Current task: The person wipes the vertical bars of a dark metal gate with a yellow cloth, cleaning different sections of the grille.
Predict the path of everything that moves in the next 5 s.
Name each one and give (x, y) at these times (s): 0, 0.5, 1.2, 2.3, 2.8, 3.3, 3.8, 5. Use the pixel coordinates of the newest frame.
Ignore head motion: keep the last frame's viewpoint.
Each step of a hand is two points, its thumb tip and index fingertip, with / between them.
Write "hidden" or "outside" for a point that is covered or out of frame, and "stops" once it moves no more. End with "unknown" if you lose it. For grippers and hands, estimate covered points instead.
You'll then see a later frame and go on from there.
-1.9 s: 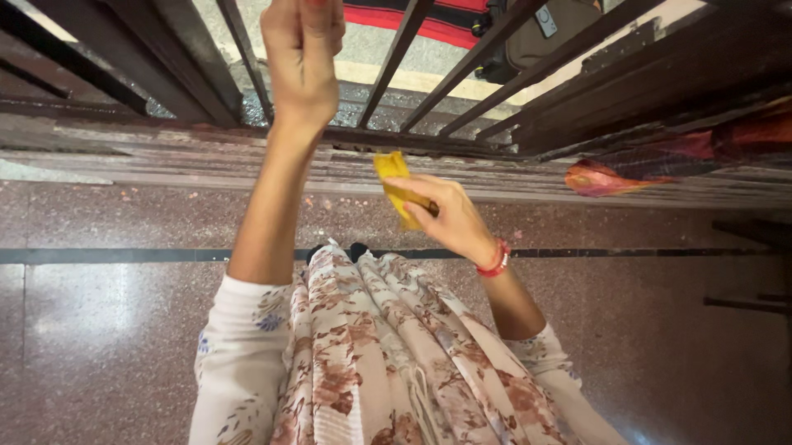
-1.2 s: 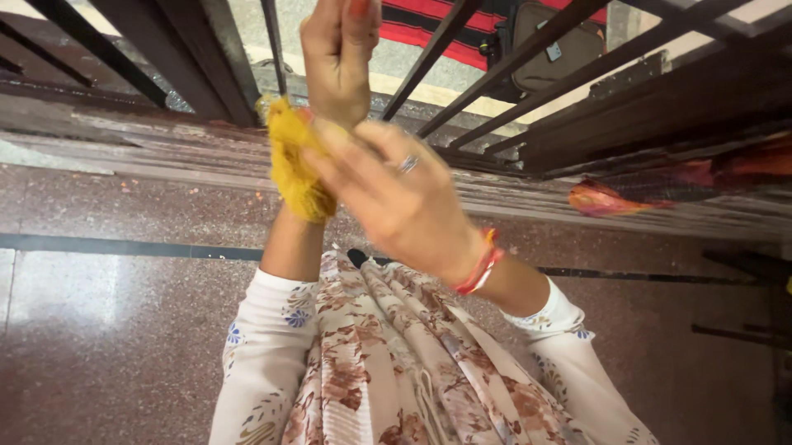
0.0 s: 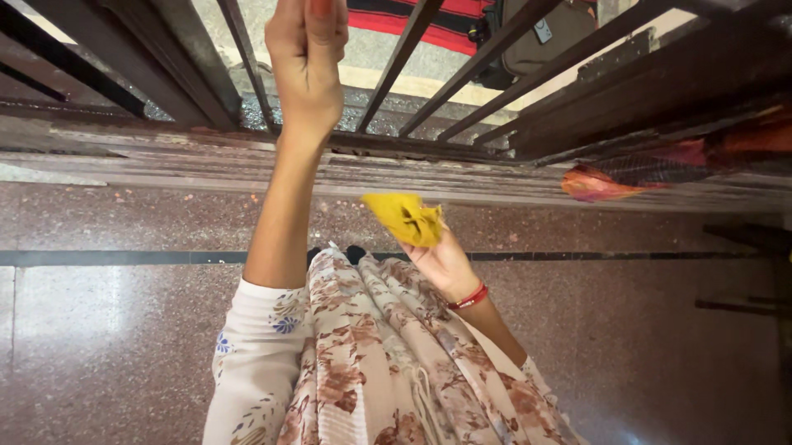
yellow cloth: (406, 218) (416, 204) (429, 119) (445, 122) (447, 120) (448, 118) (470, 172) (553, 134)
left hand: (320, 3)/(338, 24) (325, 2)/(339, 22) (330, 2)/(346, 25) (324, 3)/(341, 20) (336, 3)/(348, 23) outside/(335, 11) outside/(339, 12) outside/(332, 14)
right hand: (432, 211)/(416, 203) (437, 212)/(430, 202) (421, 151)/(423, 143) (451, 170)/(438, 139) (341, 155)/(324, 138) (457, 168)/(443, 138) (484, 179)/(492, 164) (554, 149)/(561, 136)

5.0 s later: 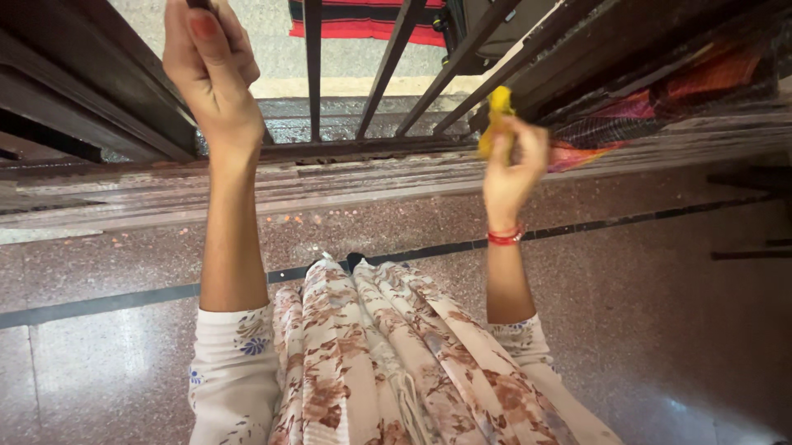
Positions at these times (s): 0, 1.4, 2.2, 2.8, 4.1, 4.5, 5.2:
yellow cloth: (497, 119) (487, 125) (434, 97) (429, 121) (356, 71) (308, 73) (299, 150)
left hand: (195, 21)/(231, 46) (197, 27)/(233, 52) (194, 26)/(231, 48) (193, 24)/(228, 46) (194, 32)/(226, 14) (196, 31)/(230, 36) (192, 35)/(229, 44)
right hand: (502, 133)/(505, 119) (471, 140)/(477, 126) (422, 119)/(428, 105) (409, 136)/(418, 122) (346, 117)/(343, 101) (309, 101)/(309, 83) (309, 160)/(305, 145)

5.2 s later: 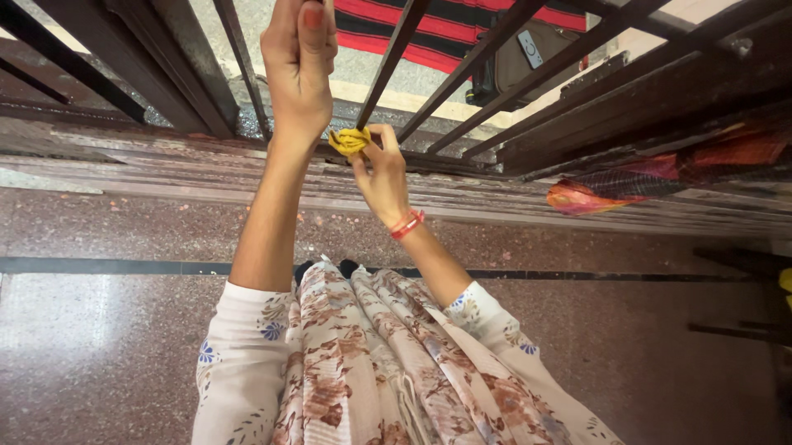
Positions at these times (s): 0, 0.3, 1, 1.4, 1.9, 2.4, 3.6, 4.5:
yellow cloth: (348, 141) (436, 47) outside (318, 123) outside (283, 120) (429, 30) (406, 55)
left hand: (312, 12)/(330, 28) (312, 7)/(327, 33) (262, 17)/outside (196, 28)/(216, 6) (152, 57)/(178, 24) (160, 59)/(204, 16) outside/(339, 20) outside/(339, 14)
right hand: (355, 153)/(355, 138) (407, 83)/(421, 60) (334, 32)/(339, 13) (326, 136)/(322, 125) (279, 40)/outside (294, 154)/(283, 124) (419, 85)/(421, 51) (420, 98)/(414, 74)

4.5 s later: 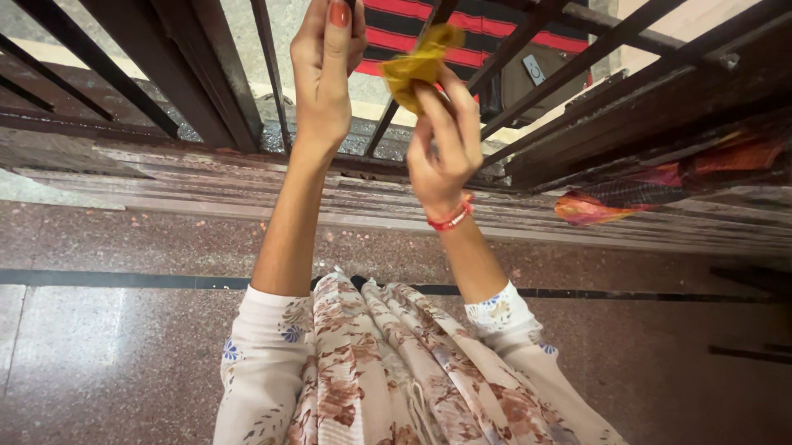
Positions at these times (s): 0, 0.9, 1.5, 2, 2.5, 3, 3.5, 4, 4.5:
yellow cloth: (418, 69) (519, 72) (418, 148) (585, 70) (500, 123) (570, 131) (508, 153) (655, 109) (508, 170)
left hand: (338, 9)/(358, 34) (346, 15)/(365, 38) (343, 15)/(366, 34) (342, 15)/(362, 32) (346, 10)/(364, 30) (331, 8)/(351, 25) (311, 11)/(331, 30) (284, 22)/(295, 47) (281, 34)/(290, 63)
right hand: (431, 109)/(425, 86) (499, 116)/(509, 100) (419, 160)/(420, 149) (550, 102)/(565, 89) (495, 148)/(499, 129) (558, 164)/(565, 147) (508, 163)/(510, 153) (626, 139)/(650, 111) (501, 190)/(507, 167)

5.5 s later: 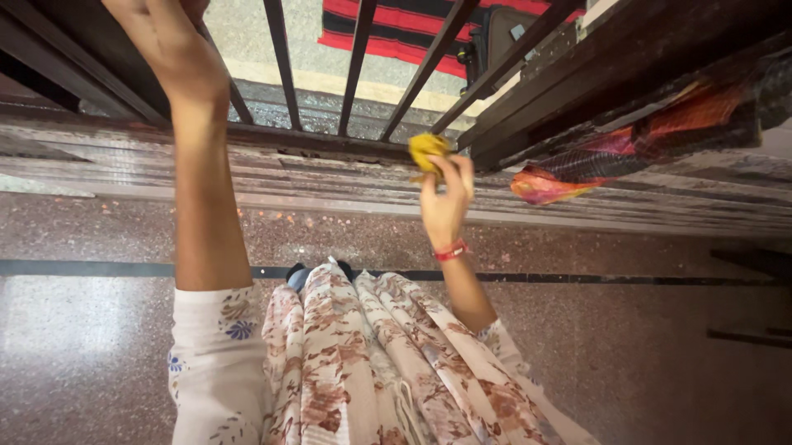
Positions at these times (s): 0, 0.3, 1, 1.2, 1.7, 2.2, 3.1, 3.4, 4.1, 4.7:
yellow cloth: (428, 152) (448, 140) (373, 133) (362, 144) (313, 128) (272, 134) (301, 139) (366, 141) (363, 117) (255, 106)
left hand: outside/(177, 13) outside/(176, 9) outside/(178, 1) outside outside/(171, 1) outside/(188, 27) outside/(195, 16) unknown
right hand: (433, 173)/(433, 155) (433, 161)/(436, 140) (369, 159)/(371, 139) (352, 161)/(354, 145) (311, 155)/(307, 140) (261, 161)/(255, 154) (312, 158)/(314, 152) (378, 170)/(375, 154) (362, 174)/(357, 140) (278, 165)/(255, 130)

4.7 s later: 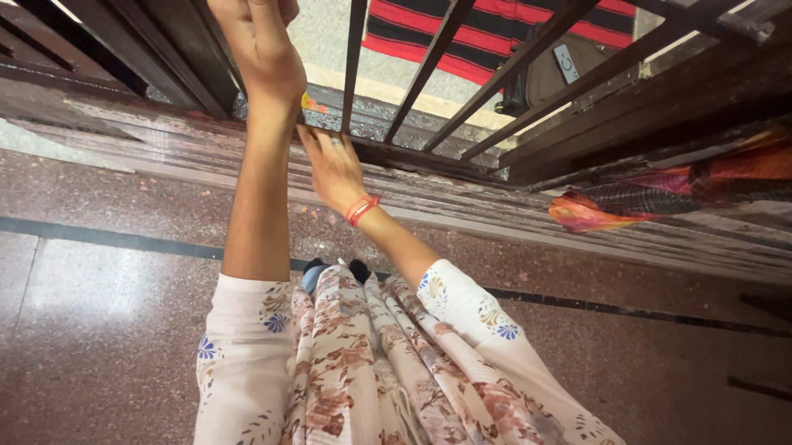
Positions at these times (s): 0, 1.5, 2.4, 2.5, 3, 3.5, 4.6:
yellow cloth: (307, 103) hidden (442, 133) (418, 125) (390, 120) (360, 115) (428, 174)
left hand: outside/(276, 22) outside/(274, 21) outside/(273, 19) outside/(270, 18) outside/(275, 5) outside/(275, 23) outside/(275, 9)
right hand: (320, 163)/(304, 126) (299, 168)/(287, 134) (417, 188)/(434, 153) (399, 186)/(412, 150) (302, 170)/(292, 127) (369, 176)/(362, 138) (433, 177)/(432, 174)

